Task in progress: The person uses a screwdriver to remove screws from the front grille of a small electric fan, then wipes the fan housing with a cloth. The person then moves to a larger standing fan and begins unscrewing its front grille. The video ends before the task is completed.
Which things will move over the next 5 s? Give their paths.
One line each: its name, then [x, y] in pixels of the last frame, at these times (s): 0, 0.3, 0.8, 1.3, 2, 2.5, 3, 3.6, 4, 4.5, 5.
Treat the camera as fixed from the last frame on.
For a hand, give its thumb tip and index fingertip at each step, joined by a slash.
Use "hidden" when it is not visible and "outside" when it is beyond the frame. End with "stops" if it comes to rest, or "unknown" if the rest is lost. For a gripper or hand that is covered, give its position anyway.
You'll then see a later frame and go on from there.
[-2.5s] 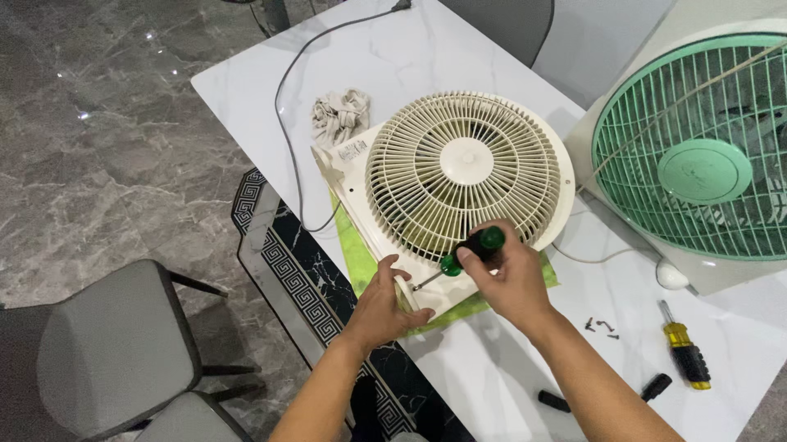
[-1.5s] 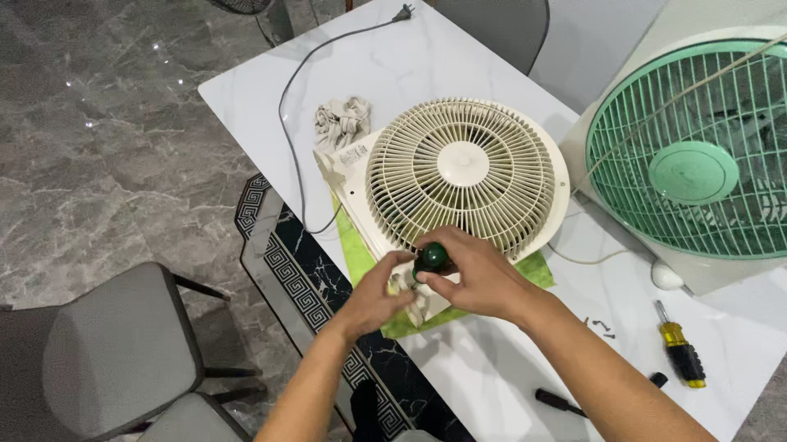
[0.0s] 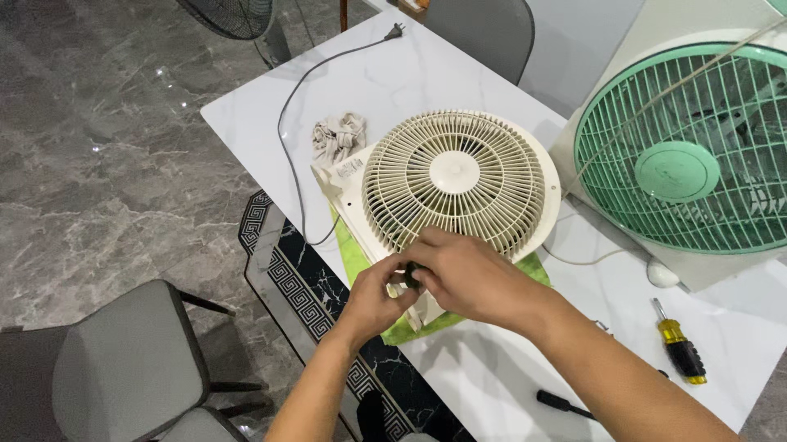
left hand: [420, 291]/[418, 261] [419, 294]/[418, 269] [420, 290]/[415, 267] [421, 293]/[415, 264] [421, 296]/[416, 272] [420, 296]/[416, 271] [418, 297]/[417, 270] [419, 295]/[413, 266] [418, 293]/[412, 265] [422, 295]/[415, 267] [420, 313]/[410, 272]
right hand: [417, 284]/[400, 263] [410, 279]/[411, 240] [412, 282]/[402, 251] [421, 285]/[403, 262] [411, 278]/[432, 251] [413, 288]/[407, 250] [411, 293]/[400, 262] [414, 271]/[422, 257] [415, 281]/[411, 262] stops

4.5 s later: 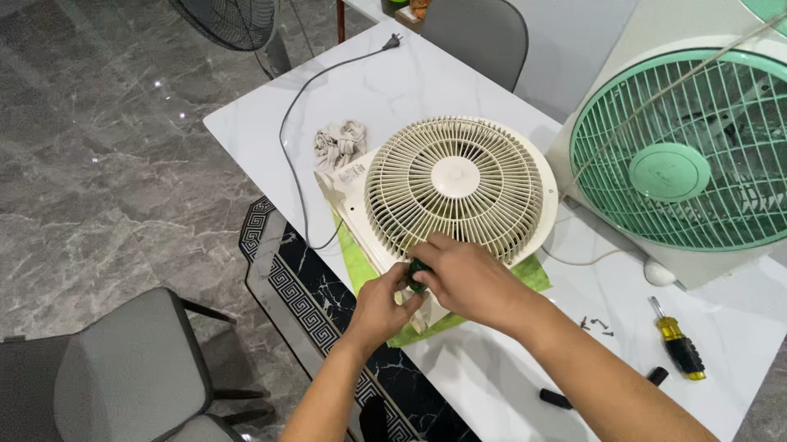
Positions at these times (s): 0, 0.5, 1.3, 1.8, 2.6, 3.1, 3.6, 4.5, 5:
green and black screwdriver: [418, 274] [420, 272] [415, 269] [419, 274] [654, 303] [725, 362] [725, 342] [394, 174] [366, 137]
small metal screw: hidden hidden hidden hidden hidden [584, 323] [604, 304] [325, 189] [313, 173]
left hand: [424, 294]/[416, 267] [423, 312]/[411, 272] [419, 312]/[405, 272] [417, 313]/[404, 274] [534, 313]/[537, 302] [585, 330]/[586, 321] [600, 296]/[604, 294] [317, 186]/[321, 187] [308, 170]/[311, 172]
right hand: [421, 279]/[414, 258] [416, 283]/[415, 258] [403, 276]/[416, 255] [405, 282]/[413, 255] [710, 299]/[693, 293] [783, 371]/[766, 365] outside/[779, 349] [451, 154]/[440, 150] [379, 123]/[401, 109]

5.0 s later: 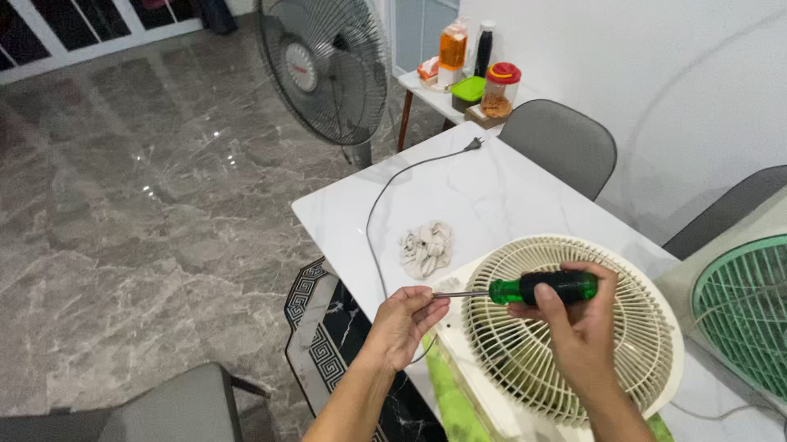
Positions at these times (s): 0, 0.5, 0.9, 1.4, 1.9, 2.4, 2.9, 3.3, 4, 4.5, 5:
green and black screwdriver: [523, 290] [535, 285] [544, 280] [517, 285] [488, 275] [464, 271] [449, 274] stops
small cream box fan: [556, 335] [556, 335] [556, 335] [565, 328] [562, 326] [560, 323] [559, 320] stops
small metal screw: [430, 295] [452, 273] [459, 273] [452, 297] [447, 297] [445, 295] hidden hidden hidden hidden hidden
left hand: [426, 292]/[427, 292] [427, 265]/[446, 273] [429, 278]/[430, 268] [431, 301]/[429, 283] [437, 298]/[431, 278] [435, 298]/[430, 280] [435, 299]/[431, 280] [444, 303]/[436, 282] [447, 295]/[447, 268] [449, 294]/[448, 270] [455, 292]/[446, 268]
right hand: [545, 284]/[563, 266] [571, 275]/[568, 281] [577, 271]/[581, 275] [531, 274]/[547, 269] [486, 270]/[506, 254] [457, 276]/[470, 255] [446, 289]/[443, 267] [432, 286]/[446, 264] [441, 273]/[437, 263] [441, 272]/[445, 262] [439, 265]/[452, 256]

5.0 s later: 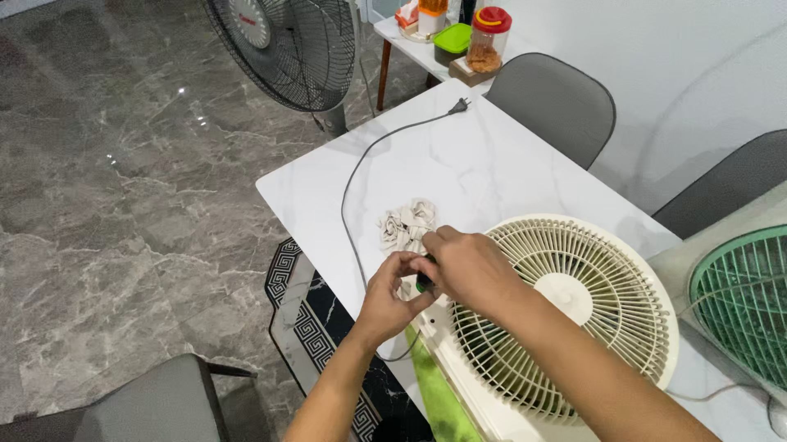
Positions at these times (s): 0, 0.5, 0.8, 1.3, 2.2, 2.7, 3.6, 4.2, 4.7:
left hand: [437, 293]/[426, 265] [433, 297]/[427, 270] [432, 293]/[431, 264] [434, 292]/[426, 259] [432, 289]/[427, 260] [430, 295]/[422, 278] [422, 304]/[417, 272] [421, 308]/[403, 277] [420, 307]/[410, 282]
right hand: [417, 266]/[433, 253] [417, 267]/[428, 256] [423, 278]/[414, 264] [425, 274]/[424, 264] [427, 287]/[413, 266] [419, 284]/[421, 250] [414, 268]/[428, 250] [406, 274]/[420, 261] [416, 279]/[398, 250]

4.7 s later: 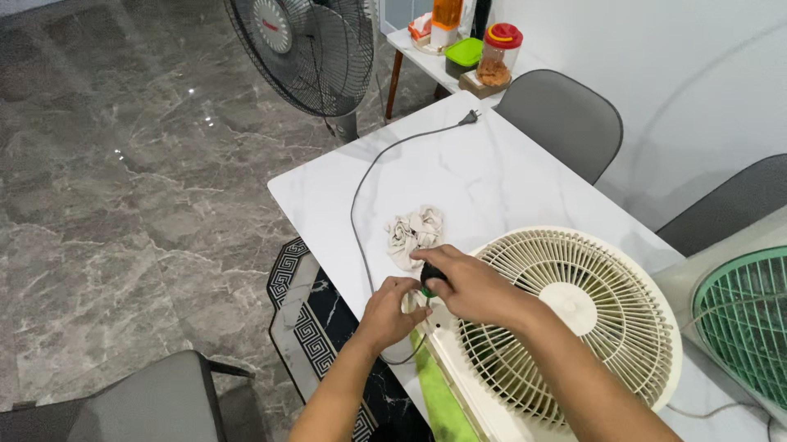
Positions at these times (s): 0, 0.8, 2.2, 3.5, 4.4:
green and black screwdriver: [430, 279] [428, 273] outside outside outside
small cream box fan: [555, 331] [556, 331] [548, 353] [583, 362] [577, 360]
left hand: [428, 312]/[419, 288] [426, 314]/[419, 288] [574, 425]/[578, 366] [544, 428]/[602, 394] outside
right hand: [428, 283]/[412, 256] [416, 274]/[432, 260] outside outside outside

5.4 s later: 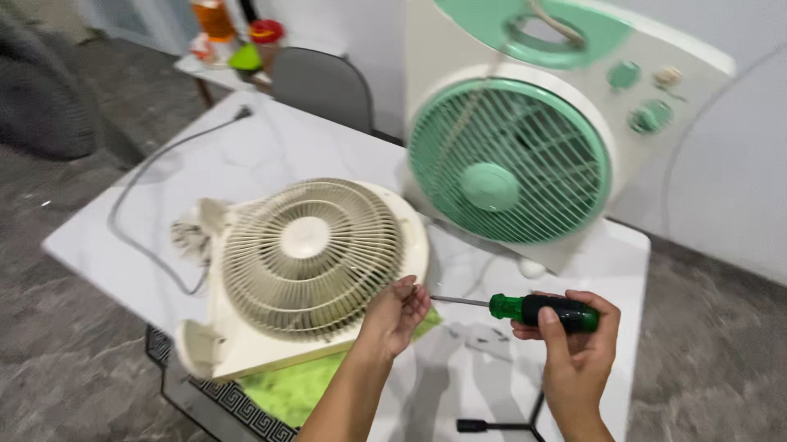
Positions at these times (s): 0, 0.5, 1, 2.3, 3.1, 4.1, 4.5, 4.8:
green and black screwdriver: [523, 309] [427, 298] [402, 299] [414, 294] [382, 317] [298, 319] [296, 322] [310, 323]
small metal screw: [425, 295] [363, 288] [351, 291] [326, 293] [317, 341] hidden hidden hidden
left hand: [408, 287]/[413, 280] [351, 289]/[361, 283] [339, 294]/[350, 286] [314, 294]/[321, 286] [311, 328]/[322, 325] [313, 335]/[317, 323] [329, 342]/[318, 312] [330, 345]/[319, 322]
right hand: [548, 313]/[572, 296] [443, 304]/[469, 282] [416, 309]/[441, 282] [441, 286]/[453, 280] [393, 311]/[411, 290] [295, 338]/[293, 311] [295, 337]/[287, 302] [296, 333]/[319, 313]

